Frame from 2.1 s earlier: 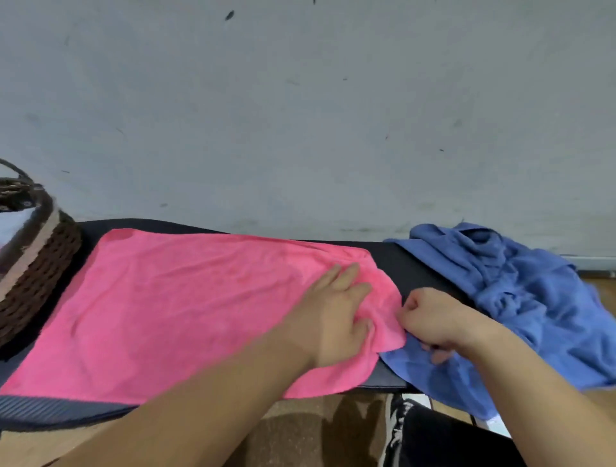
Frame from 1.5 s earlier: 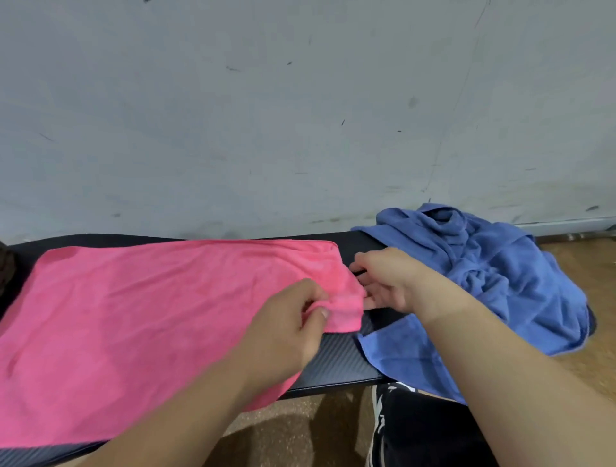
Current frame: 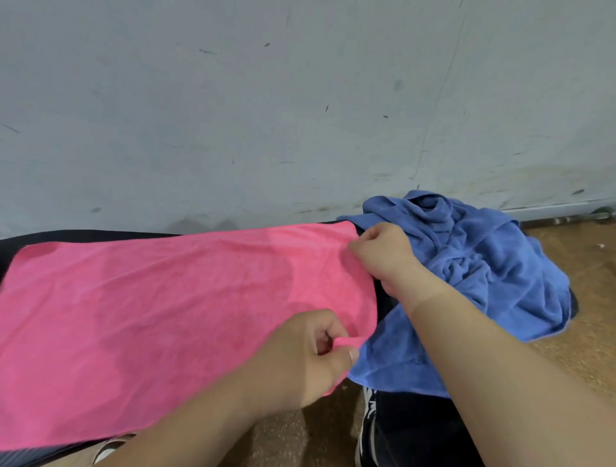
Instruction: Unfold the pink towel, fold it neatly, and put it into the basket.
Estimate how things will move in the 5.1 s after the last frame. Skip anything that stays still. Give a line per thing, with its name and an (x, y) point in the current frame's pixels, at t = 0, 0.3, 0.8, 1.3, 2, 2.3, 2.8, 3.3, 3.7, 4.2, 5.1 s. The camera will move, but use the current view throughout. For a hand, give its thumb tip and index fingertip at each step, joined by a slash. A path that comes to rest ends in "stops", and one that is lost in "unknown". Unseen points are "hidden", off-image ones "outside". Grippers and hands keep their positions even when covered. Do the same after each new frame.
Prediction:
pink towel: (183, 323) (202, 327) (143, 322) (124, 349) (228, 321) (234, 327) (229, 330) (208, 330) (209, 338) (207, 337) (236, 335)
left hand: (351, 349)/(343, 357) (389, 361)/(386, 366) (230, 372)/(243, 356) (4, 402)/(6, 380) (190, 366)/(185, 326) (163, 350)/(145, 325) (159, 348)/(143, 353) (106, 334)/(99, 341) (93, 351)/(86, 362) (81, 352)/(60, 354) (176, 327)/(161, 295)
right hand: (357, 250)/(363, 251) (382, 233)/(377, 225) (276, 200)/(277, 199) (102, 242)/(86, 207) (276, 304)/(291, 261) (244, 246)/(250, 245) (235, 235)/(233, 230) (192, 208)/(209, 210) (179, 223)/(185, 231) (175, 227)/(177, 224) (271, 232)/(267, 213)

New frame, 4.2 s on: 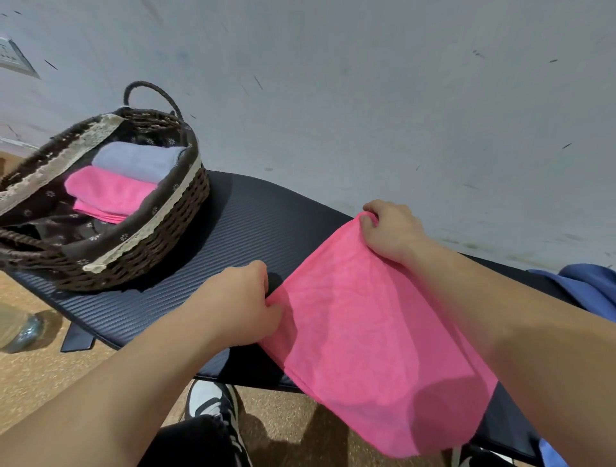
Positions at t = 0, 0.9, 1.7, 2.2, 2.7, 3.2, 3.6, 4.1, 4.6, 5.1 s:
pink towel: (375, 337) (414, 352) (400, 310) (416, 299) (430, 365) (408, 331) (415, 331) (402, 327) (375, 320) (409, 329)
left hand: (279, 300)/(264, 294) (371, 318)/(357, 279) (349, 409)/(360, 337) (310, 324)/(345, 321) (313, 305)/(342, 314) (325, 264)/(340, 270) (335, 274)/(348, 253) (354, 314)/(319, 273) (341, 280)/(333, 267) (458, 343)/(452, 316)
right hand: (366, 216)/(360, 212) (479, 261)/(473, 238) (369, 435)/(395, 340) (478, 392)/(432, 364) (551, 390)/(554, 401) (495, 315)/(499, 321) (507, 299)/(526, 315) (438, 350)/(450, 328) (417, 351)/(419, 318) (459, 296)/(451, 329)

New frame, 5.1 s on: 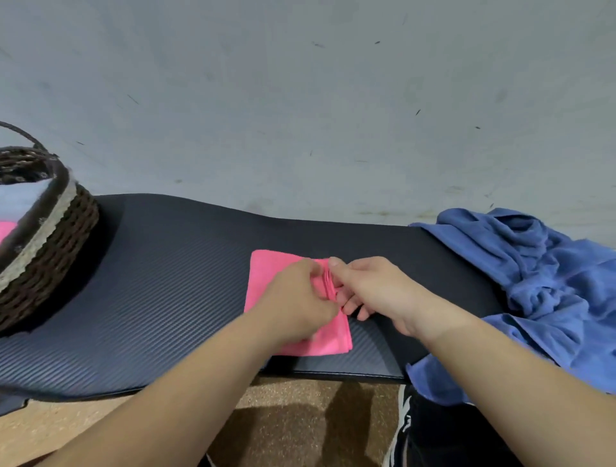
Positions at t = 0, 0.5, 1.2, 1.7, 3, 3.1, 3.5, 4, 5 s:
pink towel: (294, 300) (297, 303) (295, 296) (321, 296) (119, 222) (41, 205) outside outside outside
left hand: (333, 301)/(328, 280) (281, 293)/(252, 276) (300, 270)/(283, 260) (317, 288)/(321, 265) (64, 214)/(87, 213) outside/(7, 198) outside outside outside
right hand: (329, 261)/(333, 291) (335, 281)/(337, 282) (297, 326)/(296, 276) (328, 268)/(336, 274) (142, 215)/(152, 211) (58, 199)/(75, 200) outside outside (60, 247)/(49, 247)

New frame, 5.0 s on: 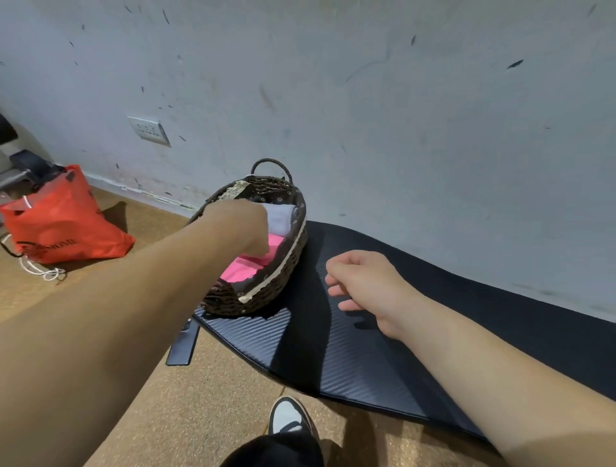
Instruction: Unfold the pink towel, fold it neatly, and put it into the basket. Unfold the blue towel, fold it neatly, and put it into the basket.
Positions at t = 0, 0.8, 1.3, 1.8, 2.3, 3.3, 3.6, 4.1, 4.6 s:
pink towel: (241, 269) hidden hidden hidden hidden hidden hidden hidden (220, 266)
blue towel: outside outside outside outside outside outside outside (583, 355) (550, 356)
left hand: (274, 244)/(247, 242) outside/(603, 352) outside outside outside (585, 361)/(589, 341) (490, 354)/(510, 315) (401, 318)/(421, 292) (463, 365)/(468, 360)
right hand: (334, 269)/(325, 267) outside outside outside outside outside outside (566, 398)/(575, 397) (513, 383)/(507, 325)

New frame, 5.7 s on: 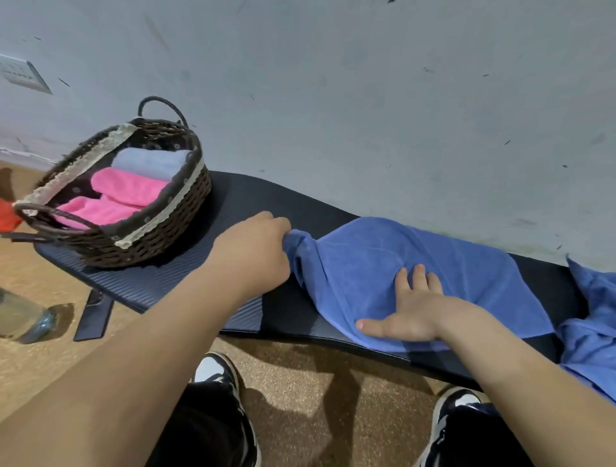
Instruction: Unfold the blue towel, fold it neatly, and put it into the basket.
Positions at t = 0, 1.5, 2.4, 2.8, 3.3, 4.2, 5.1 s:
blue towel: (409, 274) (402, 289) (403, 277) (395, 281) (378, 280) (370, 282) (384, 288)
left hand: (276, 248)/(283, 240) (279, 248)/(262, 248) (279, 218)/(289, 212) (306, 223)/(294, 228) (296, 263)/(282, 229) (358, 274)/(348, 243) (553, 392)/(532, 353)
right hand: (356, 321)/(400, 266) (325, 276)/(332, 244) (317, 298)/(324, 249) (339, 286)/(363, 244) (328, 278)/(361, 240) (395, 262)/(412, 233) (582, 306)/(581, 318)

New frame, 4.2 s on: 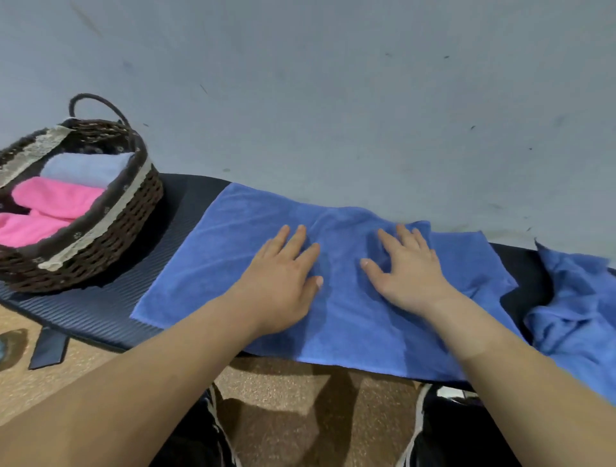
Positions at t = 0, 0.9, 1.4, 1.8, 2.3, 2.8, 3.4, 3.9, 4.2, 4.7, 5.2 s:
blue towel: (337, 284) (350, 290) (355, 288) (361, 291) (346, 278) (304, 293) (363, 301) (373, 305) (374, 304) (350, 301) (328, 299)
left hand: (319, 278)/(312, 244) (525, 383)/(504, 344) (517, 349)/(522, 352) (570, 358)/(555, 353) (474, 328)/(425, 329) (233, 309)/(195, 330) (333, 305)/(327, 291) (334, 307)/(308, 276) (331, 305)/(310, 298) (287, 290)/(270, 291) (239, 277)/(238, 282)
right hand: (362, 260)/(379, 228) (550, 290)/(550, 303) (506, 279)/(530, 291) (563, 266)/(587, 277) (462, 196)/(485, 207) (286, 208)/(288, 195) (387, 291)/(407, 259) (376, 211)/(381, 201) (362, 219)/(366, 220) (350, 190)/(355, 194) (321, 189)/(327, 196)

